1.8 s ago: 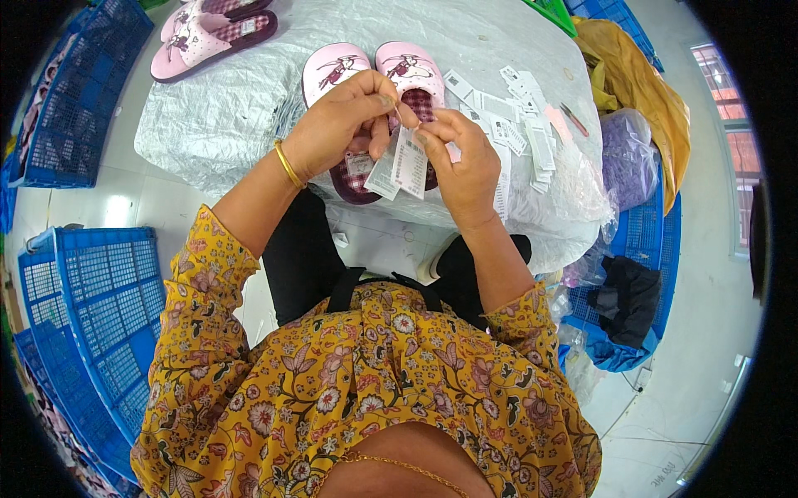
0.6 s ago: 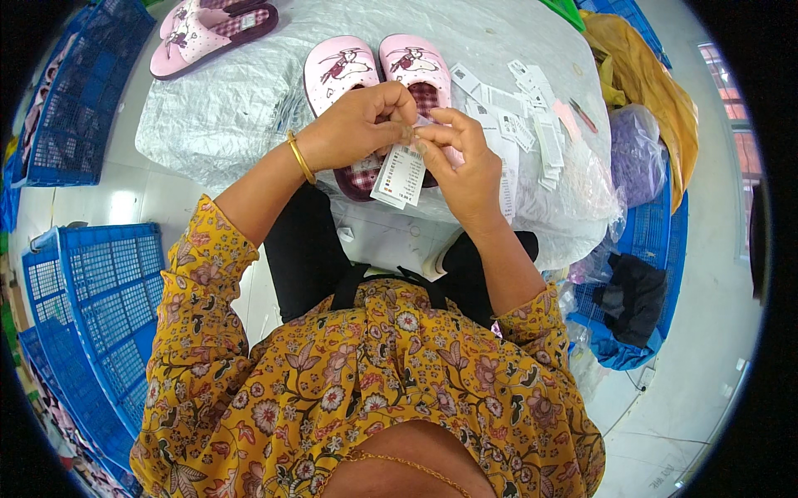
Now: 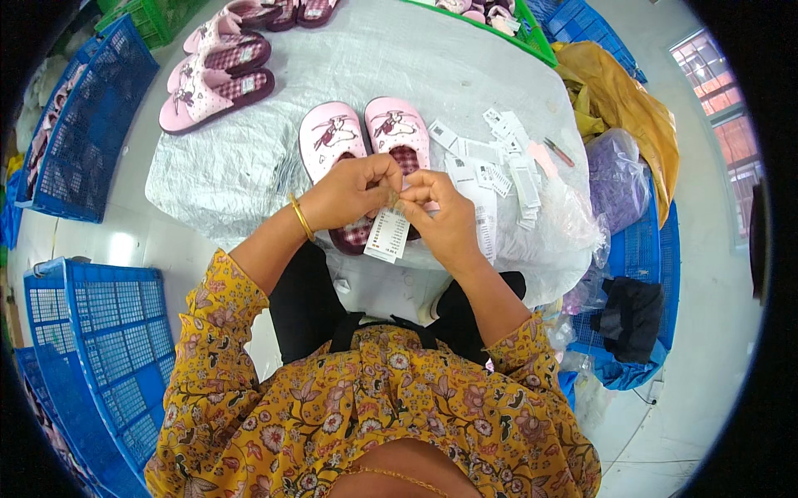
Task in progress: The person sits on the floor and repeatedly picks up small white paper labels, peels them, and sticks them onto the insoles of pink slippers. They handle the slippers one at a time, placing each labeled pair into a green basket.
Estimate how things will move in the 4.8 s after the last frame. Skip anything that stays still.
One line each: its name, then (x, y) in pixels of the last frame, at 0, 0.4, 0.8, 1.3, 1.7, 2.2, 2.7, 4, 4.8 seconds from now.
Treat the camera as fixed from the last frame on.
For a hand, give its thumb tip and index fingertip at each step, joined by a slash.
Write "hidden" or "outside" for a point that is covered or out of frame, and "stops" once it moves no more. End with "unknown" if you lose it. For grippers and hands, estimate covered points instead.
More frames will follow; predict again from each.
pair of pink slippers: (364, 149) (360, 159) (375, 181) outside outside hidden hidden hidden hidden
pair of pink slippers: (216, 85) (216, 85) (216, 85) (216, 85) (225, 81) (321, 131) (363, 156) (354, 150) (354, 150)
bunch of white paper tags: (388, 234) (374, 219) (419, 233) outside hidden hidden hidden hidden hidden
pink card tag: hidden hidden hidden hidden hidden hidden hidden (538, 148) (525, 178)
left hand: (389, 196)/(391, 194) (315, 150)/(310, 148) (298, 153)/(294, 148) (284, 141)/(279, 131) (224, 80)/(208, 76) (292, 110)/(302, 103) (362, 170)/(393, 157) (427, 242)/(442, 226) (514, 145)/(511, 144)
right hand: (404, 203)/(412, 182) (366, 173)/(380, 139) (404, 173)/(401, 154) outside (458, 116)/(459, 113) (531, 203)/(533, 197) (506, 249)/(512, 234) (540, 141)/(539, 146) (533, 168)/(540, 179)

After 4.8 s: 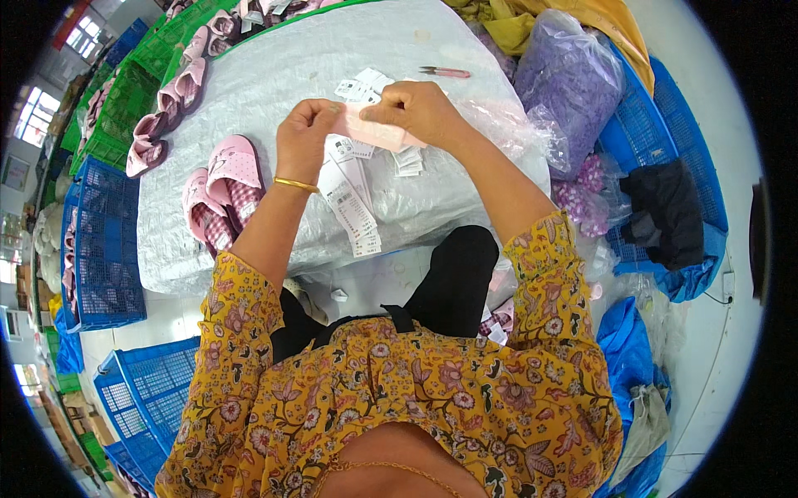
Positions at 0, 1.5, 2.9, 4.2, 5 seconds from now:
pink card tag: (372, 128) (488, 136) (484, 151) (448, 192) (441, 203)
left hand: (335, 108)/(337, 108) (470, 126)/(467, 129) (466, 140)/(462, 138) (428, 198)/(436, 184) (425, 214)/(435, 204)
right hand: (362, 115)/(397, 117) (440, 180)/(442, 174) (398, 249)/(394, 244) (436, 209)/(451, 184) (430, 213)/(439, 196)

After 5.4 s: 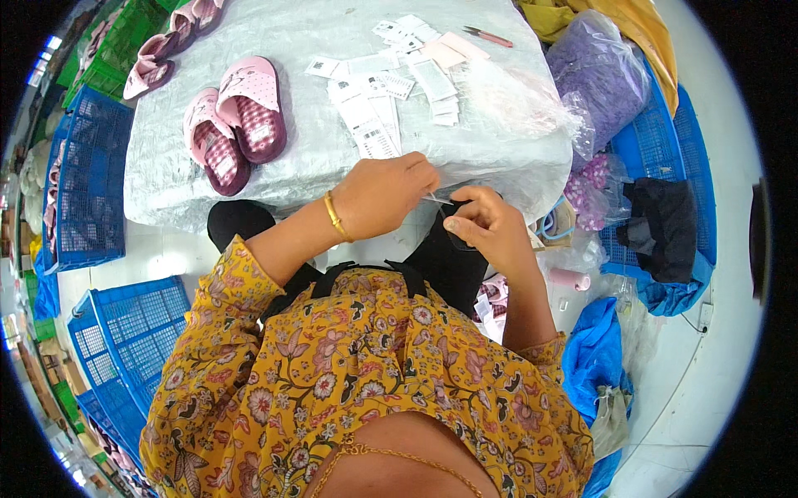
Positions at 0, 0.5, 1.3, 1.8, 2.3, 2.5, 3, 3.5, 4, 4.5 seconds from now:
white barcode label: (370, 131) (370, 131) (359, 139) (325, 139) (346, 199) (333, 203) (330, 209) (341, 204) (351, 203) (354, 191)
left hand: (420, 195)/(427, 187) (399, 220)/(411, 209) (367, 161)/(359, 174) (333, 167)/(332, 186) (353, 194)/(358, 186) (349, 188)/(354, 177) (356, 202)/(360, 188) (368, 194)/(370, 170) (349, 159)/(365, 165) (370, 168)/(366, 169)
right hand: (449, 220)/(456, 200) (421, 218)/(425, 204) (395, 170)/(397, 165) (398, 161)/(401, 152) (379, 163)/(380, 156) (371, 174)/(374, 165) (372, 187)/(368, 174) (382, 179)/(383, 168) (397, 166)/(400, 159) (402, 168)/(404, 152)

